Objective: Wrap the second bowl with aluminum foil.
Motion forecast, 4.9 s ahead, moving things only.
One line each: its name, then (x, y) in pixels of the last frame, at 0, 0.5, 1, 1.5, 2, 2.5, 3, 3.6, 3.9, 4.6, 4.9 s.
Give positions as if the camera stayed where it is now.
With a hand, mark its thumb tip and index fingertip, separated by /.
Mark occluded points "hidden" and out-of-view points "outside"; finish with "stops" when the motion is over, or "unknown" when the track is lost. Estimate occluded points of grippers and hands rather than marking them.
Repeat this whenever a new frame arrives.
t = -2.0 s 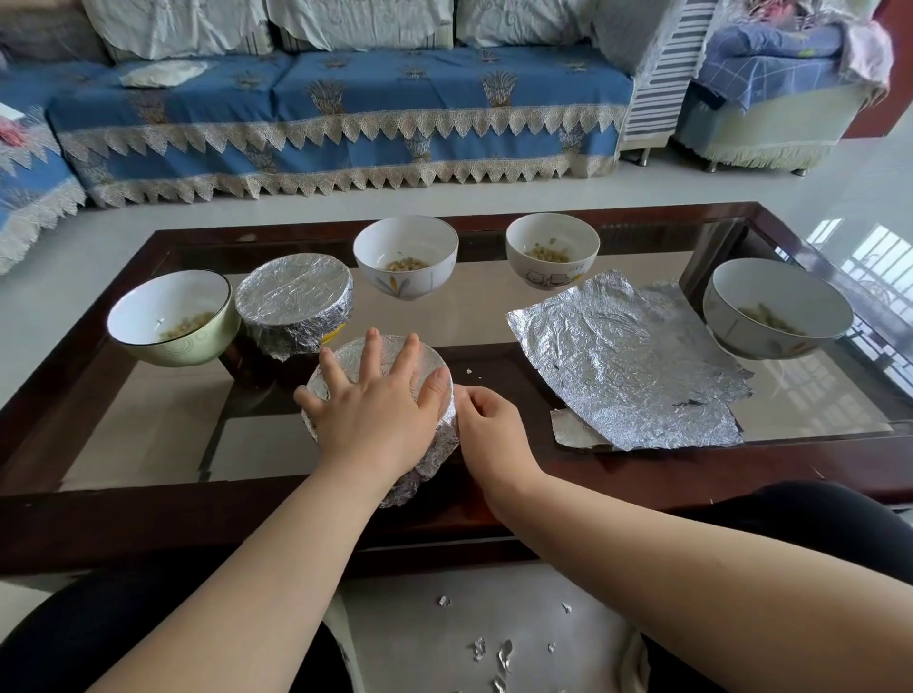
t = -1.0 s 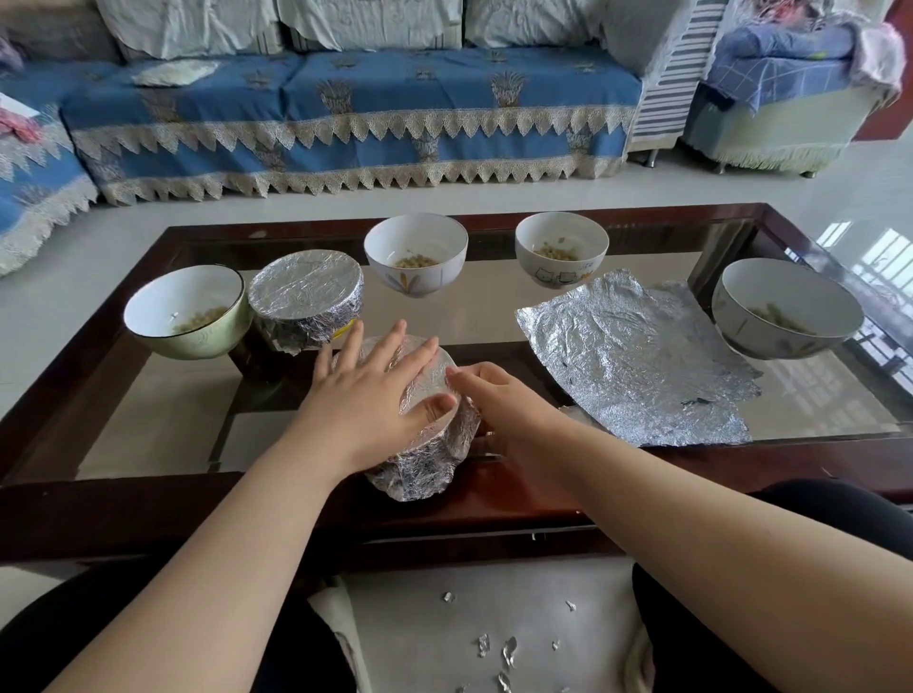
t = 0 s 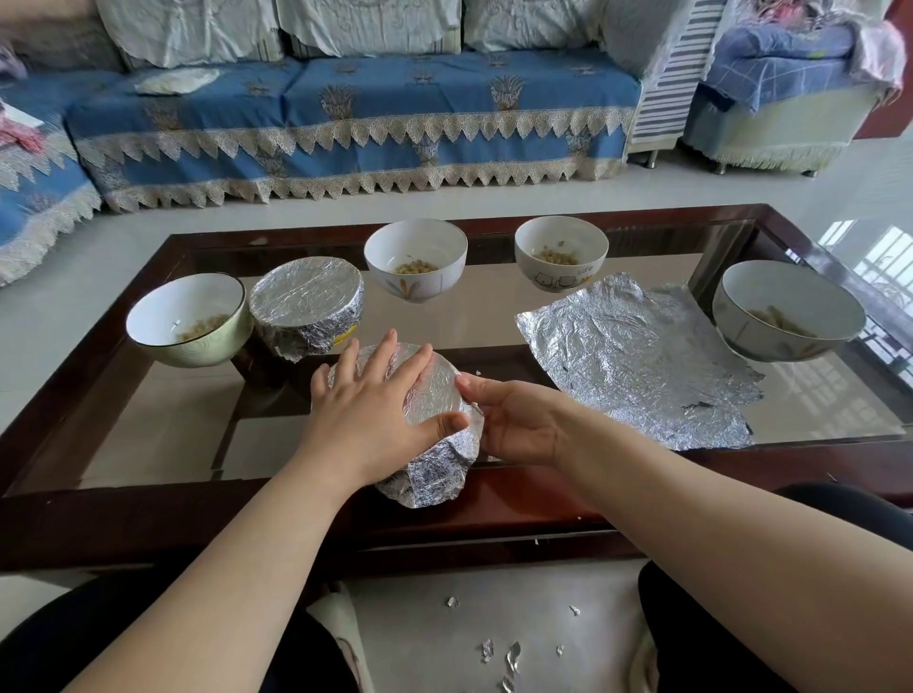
left hand: (462, 415)/(427, 338) (463, 414)/(428, 337) (464, 414)/(445, 342) (464, 408)/(443, 340) (471, 375)/(435, 334) (468, 366)/(434, 330) (469, 366)/(434, 330) (471, 367)/(433, 331) (467, 383)/(426, 337) (473, 425)/(446, 347) (473, 423)/(445, 346)
right hand: (451, 385)/(430, 383) (451, 376)/(430, 380) (453, 378)/(451, 363) (475, 386)/(447, 371) (456, 364)/(442, 378) (463, 368)/(453, 379) (457, 372)/(451, 385) (481, 384)/(466, 385) (452, 369)/(461, 388) (459, 383)/(442, 389) (456, 382)/(439, 386)

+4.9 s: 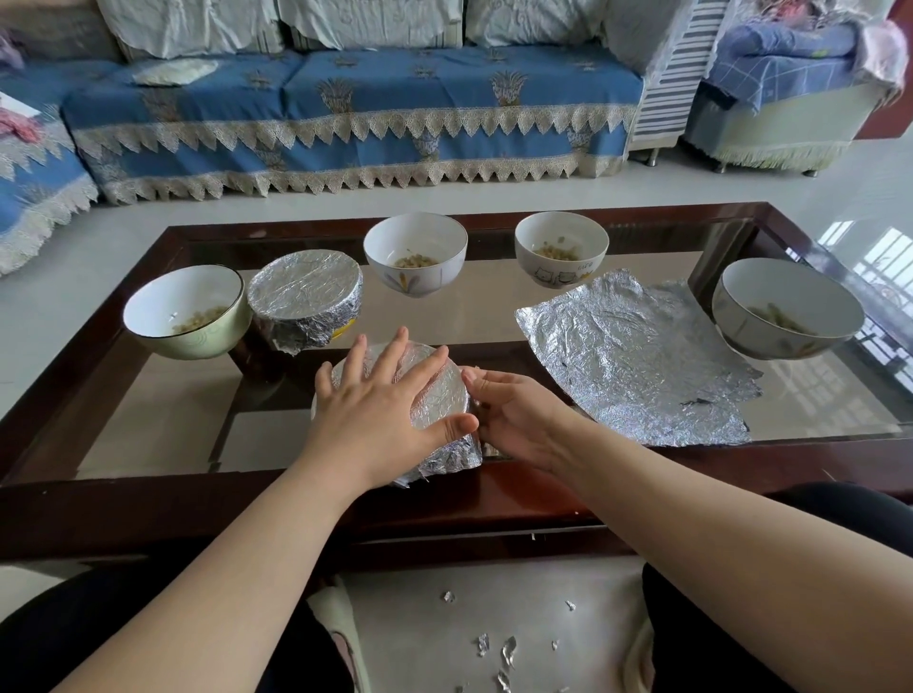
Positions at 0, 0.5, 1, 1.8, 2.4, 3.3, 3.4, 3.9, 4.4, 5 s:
left hand: (472, 418)/(444, 340) (471, 416)/(445, 340) (472, 416)/(442, 339) (471, 398)/(429, 333) (472, 397)/(430, 333) (473, 393)/(429, 331) (471, 394)/(429, 331) (472, 392)/(426, 330) (451, 357)/(433, 326) (467, 406)/(422, 335)
right hand: (455, 377)/(438, 380) (456, 370)/(445, 391) (465, 403)/(456, 386) (460, 370)/(464, 391) (453, 373)/(445, 378) (456, 367)/(442, 390) (449, 371)/(444, 392) (446, 372)/(450, 367) (471, 365)/(468, 394) (469, 380)/(453, 375)

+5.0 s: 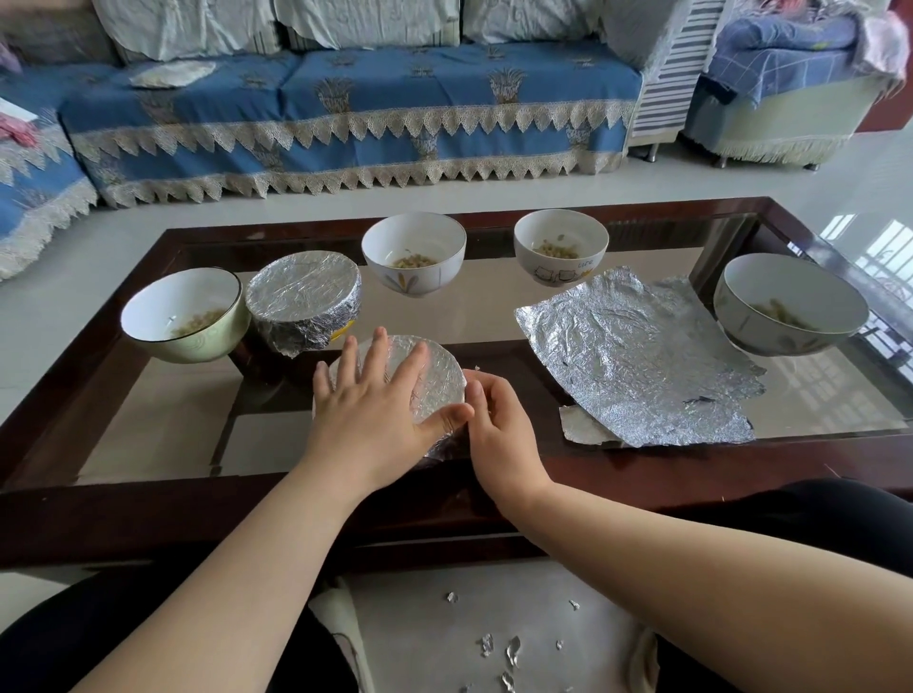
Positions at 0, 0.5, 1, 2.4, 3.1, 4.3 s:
left hand: (467, 408)/(422, 336) (467, 402)/(420, 334) (467, 405)/(420, 337) (464, 395)/(401, 325) (461, 397)/(398, 323) (451, 425)/(391, 325)
right hand: (469, 380)/(452, 376) (472, 374)/(467, 399) (467, 396)/(455, 384) (469, 363)/(458, 378) (470, 363)/(467, 393) (469, 385)/(454, 367)

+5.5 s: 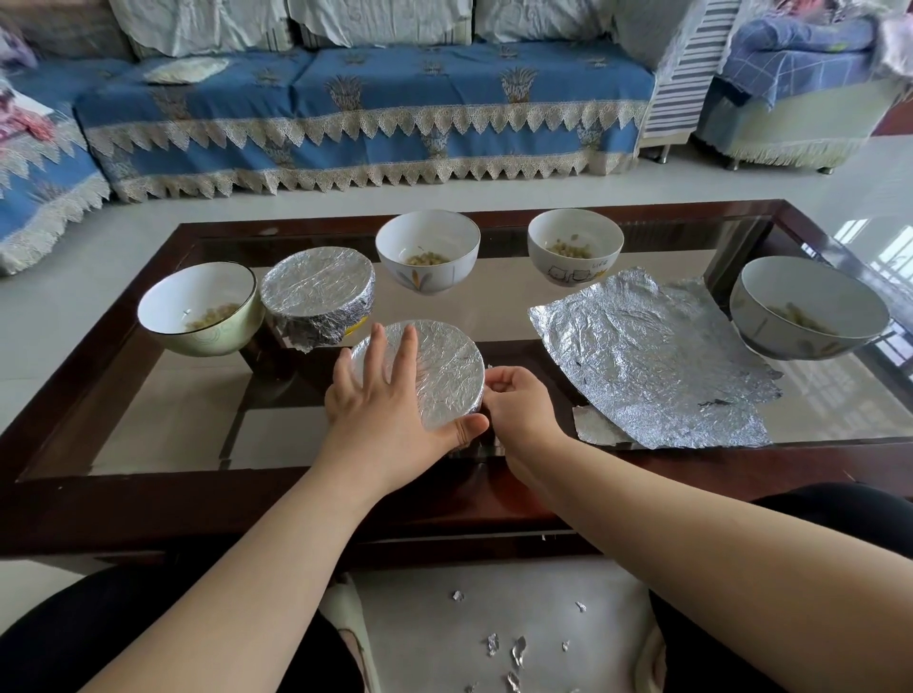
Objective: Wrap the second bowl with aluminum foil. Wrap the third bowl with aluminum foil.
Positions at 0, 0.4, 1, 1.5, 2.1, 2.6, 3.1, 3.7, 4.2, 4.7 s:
foil-covered bowl: (415, 386) (417, 388) (400, 393) (334, 399) (204, 372) (170, 371) stops
pale green bowl with dark rim: (200, 309) (200, 309) (196, 309) (170, 304) (133, 234) (380, 296) (489, 368) (486, 368) hidden hidden
aluminum foil sheet: (651, 360) (651, 360) (651, 360) (651, 360) (651, 360) (651, 360) (643, 349) (610, 318) (491, 353) (490, 360)
left hand: (485, 419)/(402, 323) (394, 323)/(364, 309) (198, 315)/(205, 332) (177, 310)/(177, 321) (141, 263)/(148, 267) (357, 322)/(358, 315) (436, 368)/(447, 356) (423, 326)/(423, 336) (383, 284)/(391, 308) (381, 294)/(341, 266)
right hand: (473, 387)/(474, 382) (474, 335)/(458, 391) (456, 357)/(446, 393) (391, 369)/(385, 400) (229, 339)/(241, 379) (485, 381)/(498, 384) (555, 395)/(589, 336) (611, 340)/(604, 346) (512, 416)/(486, 388) (513, 343)/(506, 288)

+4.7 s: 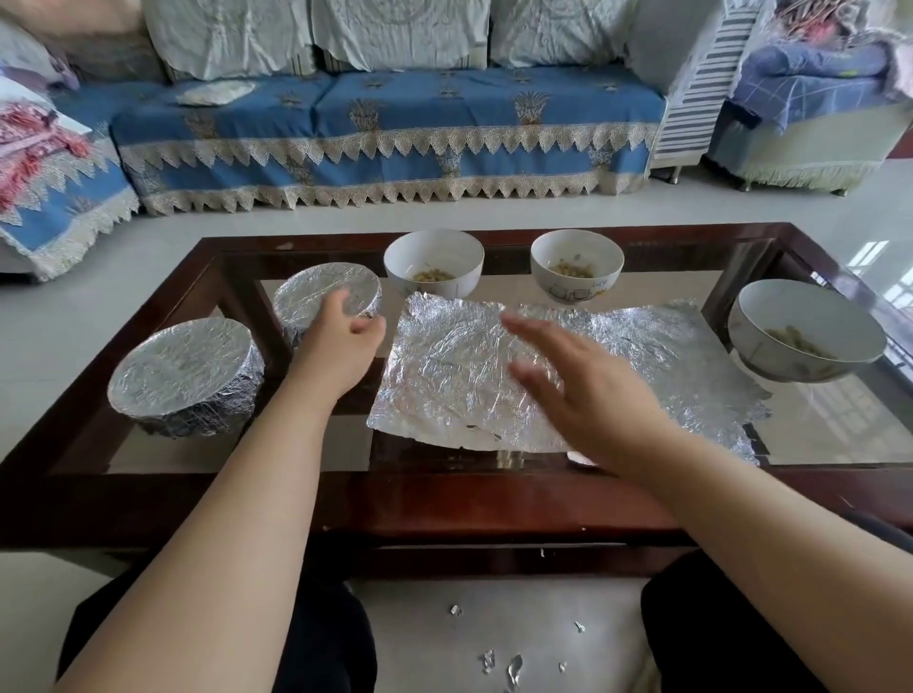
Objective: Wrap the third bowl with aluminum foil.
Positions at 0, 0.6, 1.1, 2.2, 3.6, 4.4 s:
aluminum foil sheet: (482, 374) (492, 377) (492, 378) (488, 393) stops
left hand: (385, 309)/(349, 282) (538, 395)/(529, 349) (508, 375)/(507, 332) (497, 373)/(494, 329) (513, 447)/(490, 345) (466, 428)/(494, 369)
right hand: (502, 359)/(500, 307) (558, 350)/(584, 290) (516, 361)/(504, 321) (486, 359)/(500, 331) (490, 433)/(498, 342) (487, 414)/(500, 344)

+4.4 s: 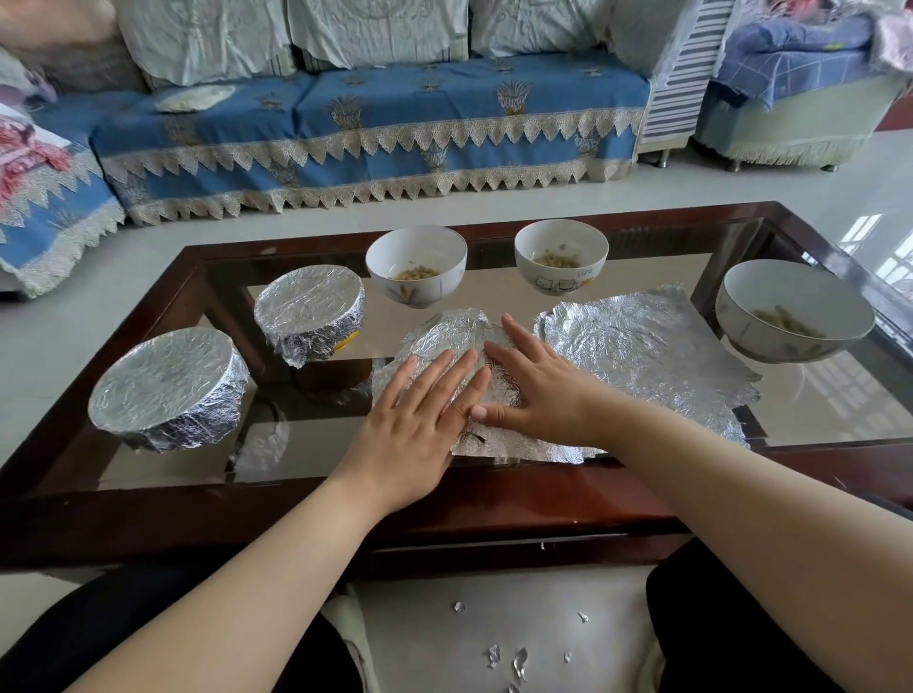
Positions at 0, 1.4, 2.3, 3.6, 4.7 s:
aluminum foil sheet: (469, 389) (460, 383) (459, 395) stops
left hand: (451, 427)/(477, 366) (462, 382)/(460, 345) (465, 355)/(469, 314) (487, 368)/(502, 331) (491, 359)/(496, 319)
right hand: (470, 412)/(484, 339) (443, 425)/(488, 335) (471, 379)/(491, 328) (500, 377)/(513, 348) (500, 357)/(496, 323)

